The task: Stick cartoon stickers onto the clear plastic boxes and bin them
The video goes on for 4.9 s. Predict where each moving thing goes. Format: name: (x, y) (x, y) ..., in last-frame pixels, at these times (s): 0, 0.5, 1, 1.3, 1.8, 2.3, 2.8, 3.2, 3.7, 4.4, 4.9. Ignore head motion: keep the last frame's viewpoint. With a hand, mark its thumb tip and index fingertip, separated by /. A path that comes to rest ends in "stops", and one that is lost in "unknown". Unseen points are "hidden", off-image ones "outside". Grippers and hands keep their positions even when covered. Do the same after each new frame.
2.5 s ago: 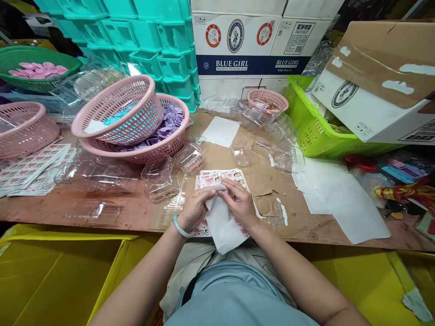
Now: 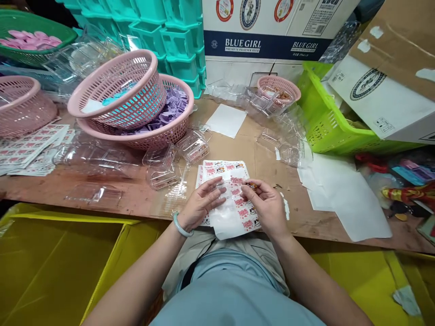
cartoon sticker sheet with white backing: (233, 212) (233, 212) (233, 212) (233, 212) (233, 212) (233, 212) (233, 212) (233, 212) (229, 200) (225, 187) (222, 186)
clear plastic box: (225, 190) (226, 192) (226, 191) (227, 190) (226, 187) (228, 186) (227, 162) (220, 143) stops
small cartoon sticker: (245, 185) (237, 189) (232, 191) (231, 191) (230, 187) (230, 187) (227, 164) (220, 146) stops
left hand: (220, 191)/(221, 179) (217, 190)/(221, 179) (216, 189)/(220, 179) (216, 190)/(220, 179) (224, 194)/(222, 181) (223, 195)/(222, 181) (213, 168)/(209, 154) (214, 184)/(214, 174) (238, 241)/(240, 240) (241, 211)/(244, 209) (241, 209)/(244, 206)
right hand: (242, 187)/(242, 182) (233, 190)/(234, 195) (229, 190)/(231, 197) (228, 190)/(232, 198) (229, 191)/(231, 195) (233, 188)/(239, 180) (238, 151)/(239, 144) (226, 159)/(232, 138) (252, 231)/(241, 222) (250, 211)/(245, 209) (249, 211)/(243, 205)

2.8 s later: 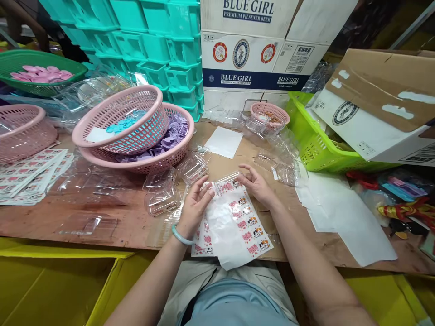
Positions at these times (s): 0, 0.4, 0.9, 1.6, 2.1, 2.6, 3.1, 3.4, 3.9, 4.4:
cartoon sticker sheet with white backing: (235, 230) (235, 230) (233, 227) (228, 213) (225, 211) (225, 212) (223, 208) (226, 209) (222, 207) (214, 204)
clear plastic box: (227, 183) (220, 164) stops
small cartoon sticker: (228, 186) (220, 167) stops
left hand: (215, 193)/(211, 178) (216, 210)/(215, 198) (245, 275)/(246, 272) (246, 239)/(248, 235) (245, 237)/(248, 233) (246, 240)/(247, 235) (246, 238)/(245, 230) (246, 236)/(244, 227) (250, 238)/(248, 231) (240, 260)/(256, 282)
right hand: (239, 175)/(238, 166) (226, 182)/(232, 160) (258, 261)/(246, 251) (254, 237)/(249, 235) (253, 238)/(247, 231) (254, 236)/(249, 234) (250, 241)/(245, 235) (257, 235)/(252, 230) (252, 237)/(248, 235) (284, 229)/(282, 223)

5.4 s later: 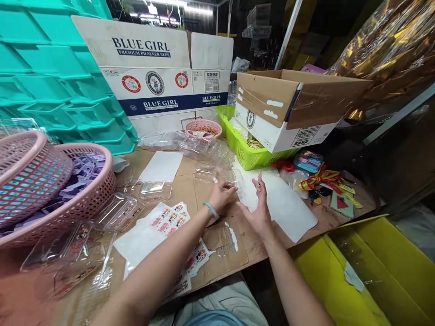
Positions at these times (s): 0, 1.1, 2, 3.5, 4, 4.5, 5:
clear plastic box: (225, 177) (168, 239) (159, 256) (168, 255) (171, 251) (174, 252) (155, 246)
small cartoon sticker: (259, 186) (201, 197) (179, 241) (178, 251) (179, 250) (177, 253) (155, 249)
left hand: (240, 187)/(234, 189) (147, 239)/(159, 231) (144, 254)/(159, 240) (149, 260)/(159, 241) (158, 263)/(163, 241) (160, 263)/(163, 240) (128, 275)/(134, 242)
right hand: (239, 201)/(260, 178) (178, 244)/(197, 191) (162, 246)/(170, 244) (158, 259)/(167, 265) (164, 256)/(171, 269) (176, 246)/(189, 251) (154, 254)/(155, 227)

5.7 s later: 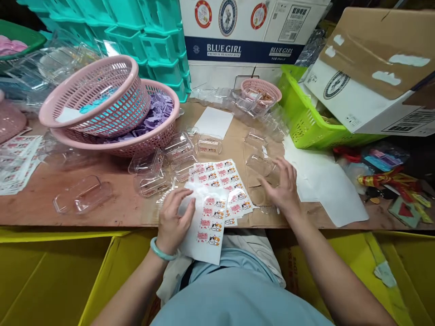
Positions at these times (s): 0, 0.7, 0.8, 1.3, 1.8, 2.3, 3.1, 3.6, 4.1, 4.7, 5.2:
cartoon sticker sheet with white backing: (204, 224) (196, 210) (199, 204) (209, 193) (243, 190) (221, 191) (233, 183) (223, 185) stops
clear plastic box: (262, 166) (261, 163) (261, 163) (261, 163) (261, 163) (261, 163) (262, 161) (226, 190) stops
small cartoon sticker: hidden hidden hidden hidden (269, 181) (282, 182) (275, 153) (250, 163) (240, 190) (235, 192) (232, 193)
left hand: (193, 200)/(194, 192) (199, 223)/(200, 209) (205, 216)/(204, 202) (222, 211)/(224, 206) (207, 218)/(187, 197) (250, 215)/(250, 206) (250, 171)/(247, 163) (220, 183)/(217, 174) (218, 190)/(215, 181) stops
right hand: (258, 180)/(270, 161) (238, 204)/(229, 194) (226, 220)/(223, 205) (228, 210)/(224, 208) (276, 182)/(273, 181) (279, 185)/(278, 183) (262, 169)/(281, 144) (243, 184)/(249, 157) (238, 188)/(236, 190) (232, 194)/(232, 200) (227, 193)/(231, 201)

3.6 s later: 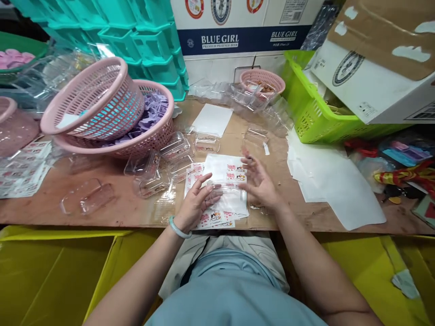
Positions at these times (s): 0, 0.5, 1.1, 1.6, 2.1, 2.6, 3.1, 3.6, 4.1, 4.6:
cartoon sticker sheet with white backing: (226, 183) (226, 183) (226, 183) (226, 183) (226, 183) (226, 183) (226, 183) (226, 183) (226, 183) (218, 188)
clear plastic box: (223, 191) (220, 194) (222, 193) (221, 192) (222, 192) (223, 190) (230, 189) (179, 166) stops
clear plastic box: (256, 137) (256, 137) (256, 137) (256, 137) (256, 137) (256, 137) (256, 137) (256, 137) (254, 137) (267, 161)
small cartoon sticker: (247, 162) (236, 191) (231, 193) (228, 194) (230, 192) (226, 191) (234, 190) (181, 170) (176, 169) (176, 169)
left hand: (213, 185)/(213, 174) (212, 192)/(211, 181) (211, 190)/(212, 182) (210, 190)/(213, 182) (211, 191)/(213, 182) (220, 198)/(213, 184) (222, 200)/(215, 184) (168, 189)/(148, 170) (195, 194)/(194, 179) (199, 209)/(200, 204)
right hand: (237, 185)/(245, 156) (230, 191)/(230, 192) (224, 196)/(227, 202) (218, 196)/(224, 204) (220, 194)/(226, 203) (227, 190)/(236, 200) (227, 192)/(239, 175) (186, 176)/(175, 154) (257, 143)/(261, 125) (229, 216)/(226, 198)

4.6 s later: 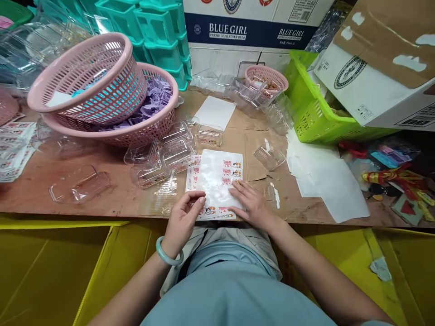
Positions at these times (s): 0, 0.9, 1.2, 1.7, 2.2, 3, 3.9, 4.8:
cartoon sticker sheet with white backing: (222, 180) (215, 196) (219, 192) (219, 186) (218, 194) stops
clear plastic box: (269, 156) (269, 156) (269, 156) (269, 156) (269, 156) (272, 154) (222, 182) (222, 184)
small cartoon sticker: hidden hidden hidden hidden (288, 170) (292, 143) (245, 163) (229, 185)
left hand: (205, 199)/(204, 194) (226, 200)/(227, 188) (229, 199)/(233, 191) (232, 193)/(234, 181) (208, 197)/(187, 173) (243, 178)/(245, 174) (212, 183)/(212, 176) (213, 183)/(214, 176)
right hand: (231, 208)/(228, 190) (226, 211)/(229, 192) (239, 196)/(233, 192) (238, 197)/(233, 190) (295, 175)/(290, 167) (266, 159)/(290, 140) (240, 172)/(240, 165) (230, 185)/(234, 195)

